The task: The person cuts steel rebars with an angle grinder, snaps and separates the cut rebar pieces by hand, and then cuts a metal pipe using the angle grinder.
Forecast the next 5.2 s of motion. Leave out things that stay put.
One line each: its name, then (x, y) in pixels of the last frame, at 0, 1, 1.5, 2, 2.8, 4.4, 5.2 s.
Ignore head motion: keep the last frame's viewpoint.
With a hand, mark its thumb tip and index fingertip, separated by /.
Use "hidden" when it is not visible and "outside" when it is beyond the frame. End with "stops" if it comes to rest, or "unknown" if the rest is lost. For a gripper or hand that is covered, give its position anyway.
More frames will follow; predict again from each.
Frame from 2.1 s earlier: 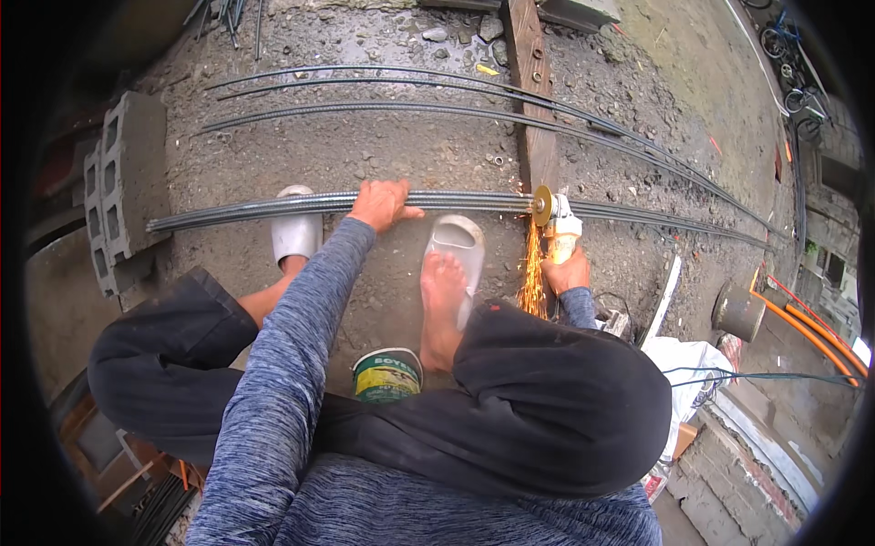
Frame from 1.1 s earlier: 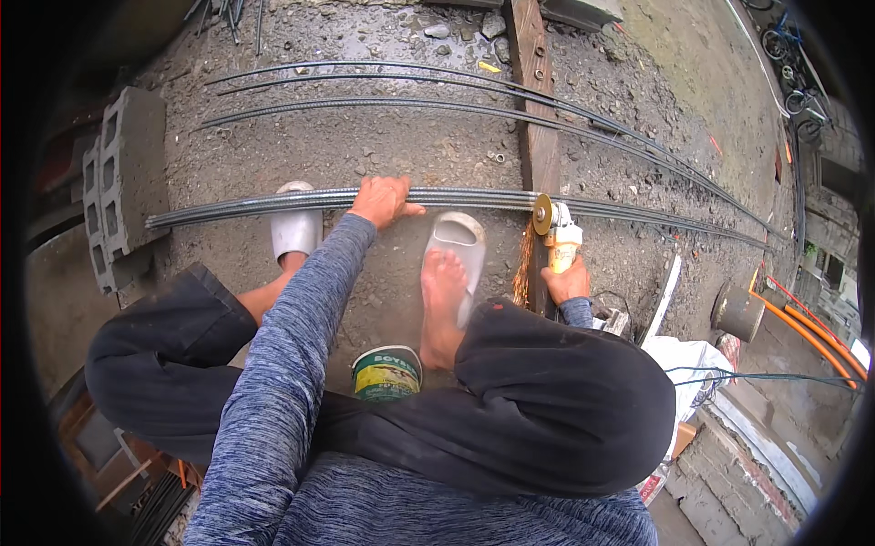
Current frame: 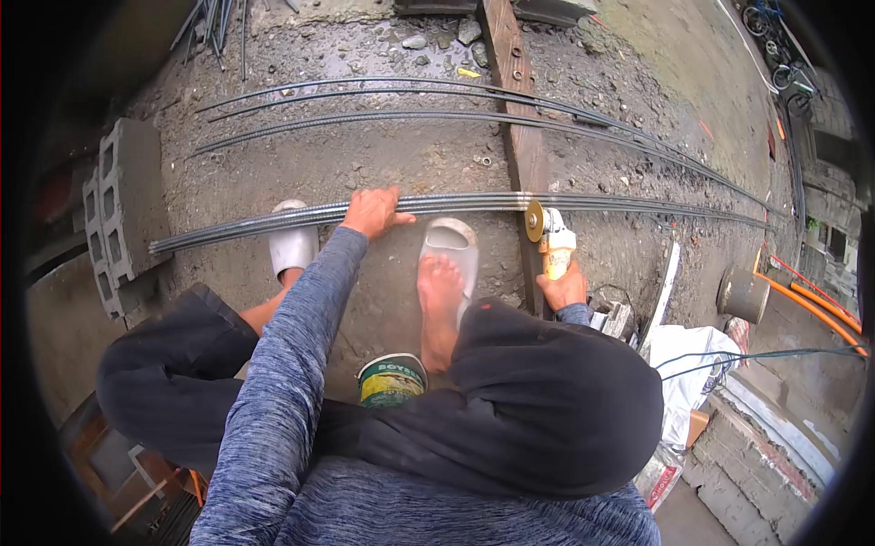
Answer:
yellow angle grinder: (555, 246) (646, 345) (635, 349) (612, 384) (595, 375) (639, 376) (639, 376)
bundle of long steel rebars: (489, 202) (619, 261) (619, 261) (619, 261) (619, 261) (536, 202) (574, 210)
left hand: (412, 220)/(387, 203) (524, 313)/(521, 300) (497, 298)/(488, 283) (422, 232)/(409, 220) (431, 260)/(418, 245) (320, 205)/(309, 204) (322, 194)/(304, 193)
right hand: (540, 278)/(562, 270) (595, 267)/(575, 257) (573, 265)/(555, 254) (579, 355)/(580, 350) (575, 362)/(578, 360) (537, 192)/(544, 189) (583, 179)/(597, 174)

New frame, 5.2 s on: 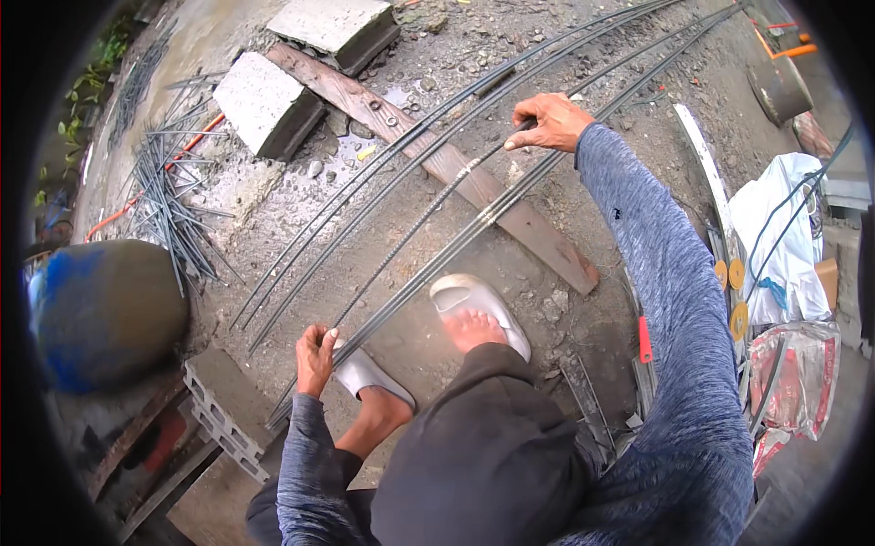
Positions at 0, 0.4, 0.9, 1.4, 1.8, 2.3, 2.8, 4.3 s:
bundle of long steel rebars: (526, 183) (526, 183) (517, 195) (515, 195) (510, 196) (502, 195) (513, 205) (512, 188)
cut rebar piece: (386, 262) (331, 312) (320, 256) (358, 337) (316, 365) (95, 321) hidden hidden
left hand: (334, 331)/(325, 337) (295, 360)/(287, 367) (315, 274)/(294, 276) (348, 359)/(344, 362) (310, 374)/(306, 384) (100, 272)/(82, 275) (390, 318)/(379, 310) (341, 329)/(332, 354)
right hand: (506, 151)/(524, 129) (485, 149)/(506, 133) (494, 187)/(510, 173) (498, 185)/(515, 170) (500, 187)/(516, 171) (505, 182)/(519, 168) (519, 183)/(531, 167) (516, 185)/(531, 164)

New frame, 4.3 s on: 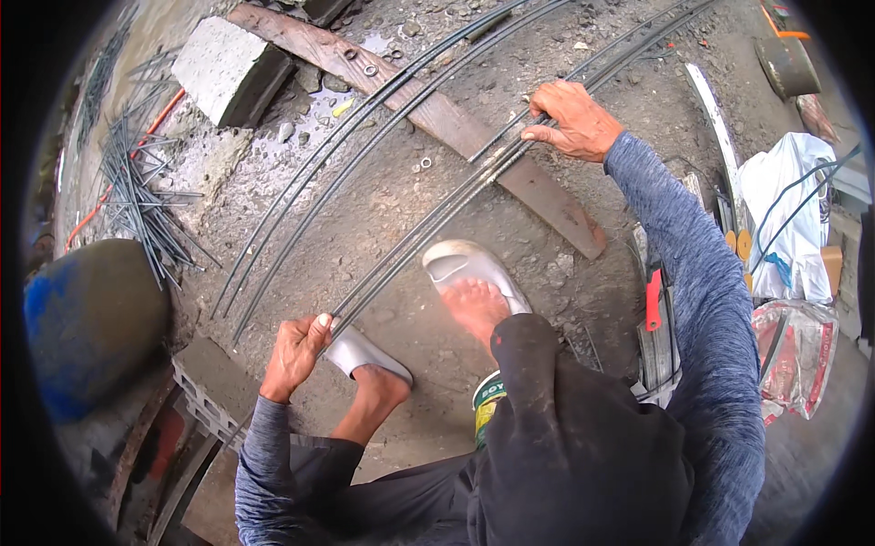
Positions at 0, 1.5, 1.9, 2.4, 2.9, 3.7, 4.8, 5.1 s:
bundle of long steel rebars: (520, 143) (566, 100) (567, 98) (569, 95) (570, 93) (588, 94) (572, 84) (583, 91)
cut rebar piece: (380, 269) (369, 298) (332, 331) (338, 330) (271, 275) (290, 315) hidden hidden
left hand: (327, 314)/(320, 340) (360, 307)/(353, 327) (332, 351)/(311, 354) (327, 354)/(320, 364) (267, 293)/(238, 306) (278, 349)/(288, 360) (353, 311)/(343, 316) (356, 320)/(346, 327)
right hand: (520, 140)/(535, 116) (503, 151)/(507, 126) unknown

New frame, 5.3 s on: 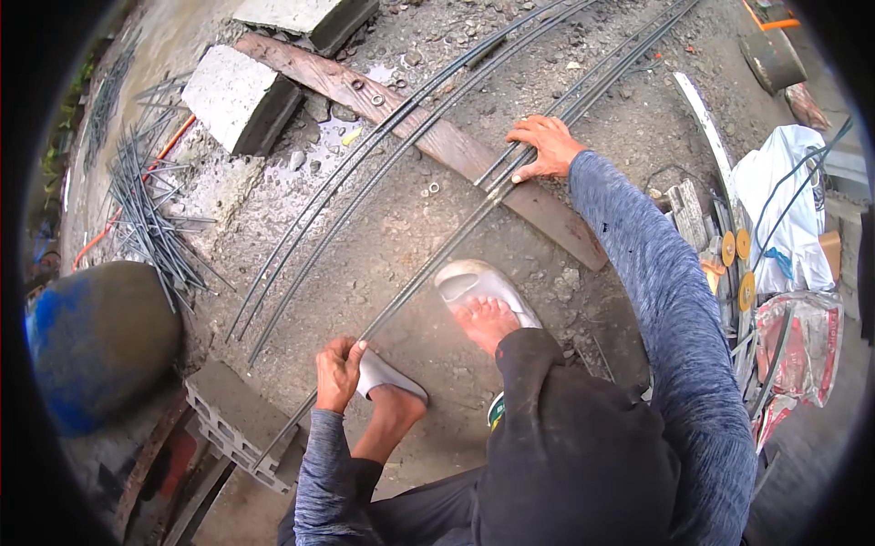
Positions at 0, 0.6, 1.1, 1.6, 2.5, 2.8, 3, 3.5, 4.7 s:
bundle of long steel rebars: (574, 106) (574, 104) (575, 105) (585, 106) (577, 96) (586, 98) (570, 96) (579, 95) (569, 87)
cut rebar piece: (383, 314) (384, 323) (374, 332) (376, 350) (357, 305) (359, 283) (357, 328) (373, 314) hidden
left hand: (365, 344)/(353, 352) (354, 354)/(348, 367) (349, 362)/(343, 378) (348, 389)/(334, 397) (358, 318)/(338, 329) (350, 299)/(326, 309) (344, 340)/(337, 350) (361, 326)/(355, 336) (384, 334)/(374, 334)
right hand: (518, 182)/(509, 139) (528, 180)/(545, 154) (525, 179)/(546, 154) (546, 187)/(578, 157) (502, 177)/(515, 145) (503, 177)/(518, 144) (493, 179)/(507, 144) (498, 175)/(511, 143) (504, 170)/(510, 140)

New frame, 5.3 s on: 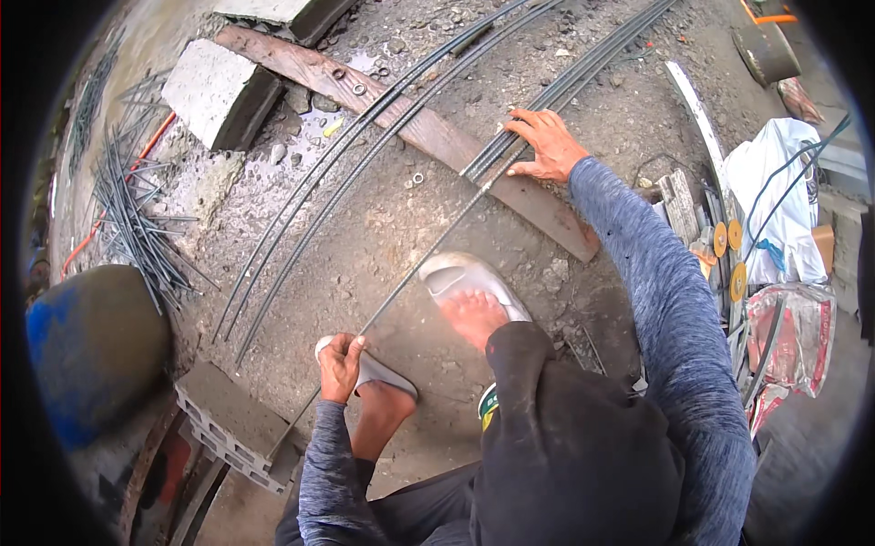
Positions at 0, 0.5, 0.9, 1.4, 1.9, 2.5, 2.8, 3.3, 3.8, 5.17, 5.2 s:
bundle of long steel rebars: (567, 85) (598, 55) (614, 53) (594, 60) (599, 60) (575, 72) (576, 75) (581, 77) (541, 65) (571, 69) (573, 71)
cut rebar piece: (376, 317) (375, 315) (379, 316) (362, 317) (355, 328) (364, 314) (359, 320) (351, 277) (272, 339) (249, 328) (237, 328)
left hand: (361, 339)/(355, 347) (342, 359)/(341, 375) (336, 362)/(337, 386) (333, 368)/(320, 377) (314, 386)/(306, 398) (327, 358)/(324, 386) (325, 355)/(321, 385) (318, 305)/(280, 341) (282, 342)/(271, 356) (259, 344)/(266, 350) (245, 337)/(254, 344)
right hand: (511, 174)/(505, 126) (503, 164)/(501, 121) (500, 161)/(499, 131) (509, 156)/(531, 123) (515, 156)/(538, 120) (490, 159)/(504, 137) (484, 160)/(486, 127) (474, 161)/(489, 140) (452, 156)/(470, 135) (478, 140)/(501, 135) (482, 138)/(504, 132)

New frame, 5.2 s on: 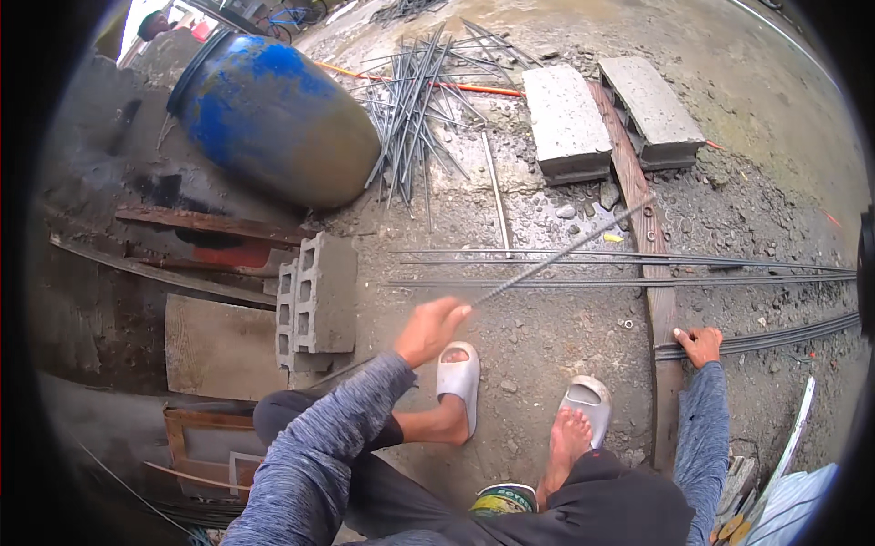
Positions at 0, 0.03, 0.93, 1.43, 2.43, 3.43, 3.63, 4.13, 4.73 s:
bundle of long steel rebars: (759, 340) (759, 342) (755, 341) (766, 340) (760, 353) (704, 353) (652, 359) (616, 371) (547, 371)
left hand: (465, 308)/(457, 314) (463, 293)/(455, 302) (512, 332)/(506, 330) (535, 313)/(531, 315) (573, 344)/(568, 344) (567, 362)/(542, 365) (482, 365)/(456, 366) (419, 364)/(406, 367) (462, 364)/(460, 361)
right hand: (675, 337)/(688, 346) (678, 338)/(691, 346) (679, 337)/(690, 343) (709, 332)/(719, 332) (740, 354)/(729, 348) (612, 376)/(593, 375) (692, 368)/(661, 357) (587, 363)/(560, 363) (629, 368)/(639, 363)

